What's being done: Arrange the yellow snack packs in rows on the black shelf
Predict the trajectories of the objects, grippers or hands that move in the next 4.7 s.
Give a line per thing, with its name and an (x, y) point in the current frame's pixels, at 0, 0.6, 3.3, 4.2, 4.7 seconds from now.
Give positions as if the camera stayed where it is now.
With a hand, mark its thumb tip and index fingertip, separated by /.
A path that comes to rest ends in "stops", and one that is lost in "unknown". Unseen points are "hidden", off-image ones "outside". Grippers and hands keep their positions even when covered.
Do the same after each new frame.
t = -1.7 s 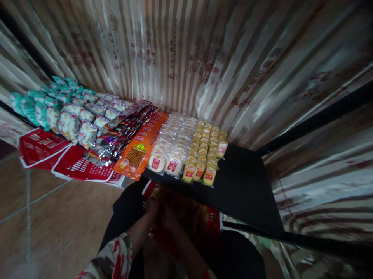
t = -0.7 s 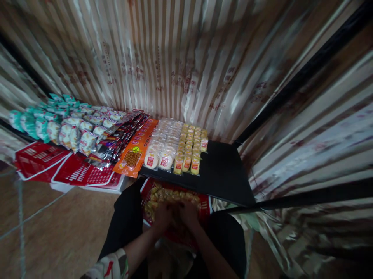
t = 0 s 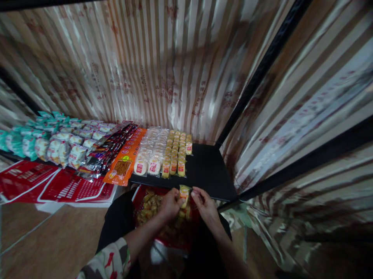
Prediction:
yellow snack pack with red label: (184, 195) (199, 168) (190, 151) stops
yellow snack pack with red label: hidden hidden hidden (162, 203) (171, 210)
left hand: (182, 200)/(181, 199) (199, 174)/(197, 169) unknown
right hand: (192, 193)/(191, 189) (201, 174)/(202, 170) unknown

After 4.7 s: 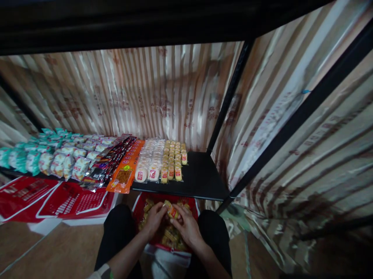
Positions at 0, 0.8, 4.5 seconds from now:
yellow snack pack with red label: (171, 210) (193, 171) (185, 162)
left hand: (169, 205)/(167, 212) (192, 178)/(191, 174) (172, 215)/(176, 212)
right hand: (174, 219)/(171, 205) (193, 177)/(194, 174) (176, 212)/(176, 211)

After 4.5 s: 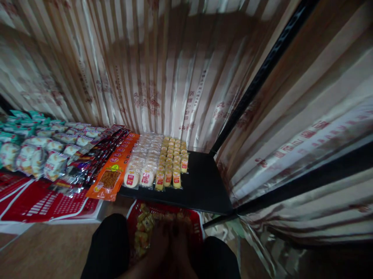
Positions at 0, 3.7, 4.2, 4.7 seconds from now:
yellow snack pack with red label: hidden (172, 263) (176, 272) (190, 247)
left hand: (165, 229)/(169, 223) (164, 253)/(167, 244) (160, 250)/(168, 258) (191, 250)/(186, 241)
right hand: (170, 226)/(169, 223) (182, 258)/(183, 234) (184, 261)/(182, 248) (189, 251)/(185, 239)

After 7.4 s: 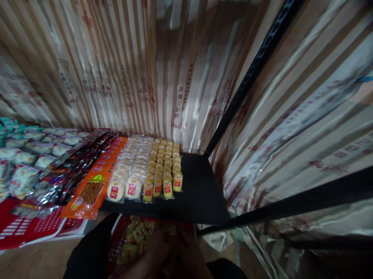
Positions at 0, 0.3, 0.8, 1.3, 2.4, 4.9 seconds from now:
yellow snack pack with red label: hidden (189, 223) (180, 191) stops
yellow snack pack with red label: hidden hidden hidden hidden (172, 240) (181, 150)
left hand: (173, 237)/(175, 225) (186, 225)/(185, 210) (177, 209)/(177, 193) (171, 210)/(175, 194) (168, 246)/(167, 242) (178, 259)/(180, 245)

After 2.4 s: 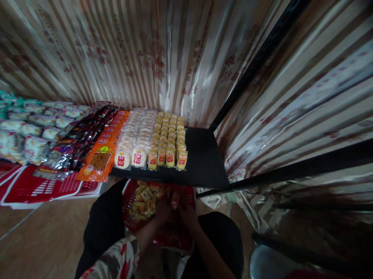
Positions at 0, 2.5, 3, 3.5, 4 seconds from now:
yellow snack pack with red label: (175, 200) (186, 123) stops
left hand: (171, 204)/(171, 201) (181, 212)/(183, 203) (177, 212)/(178, 209) (175, 217)/(176, 209) (176, 200)/(173, 199)
right hand: (179, 204)/(177, 197) (183, 206)/(176, 200) (177, 213)/(172, 209) unknown

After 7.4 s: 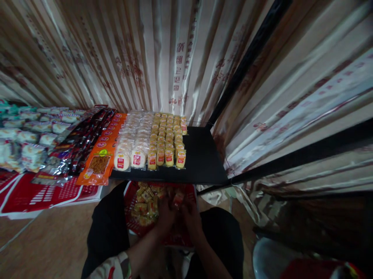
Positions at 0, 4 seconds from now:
yellow snack pack with red label: (178, 200) (185, 132)
left hand: (175, 206)/(174, 198) (181, 197)/(185, 190)
right hand: (183, 205)/(183, 199) (188, 195)/(190, 192)

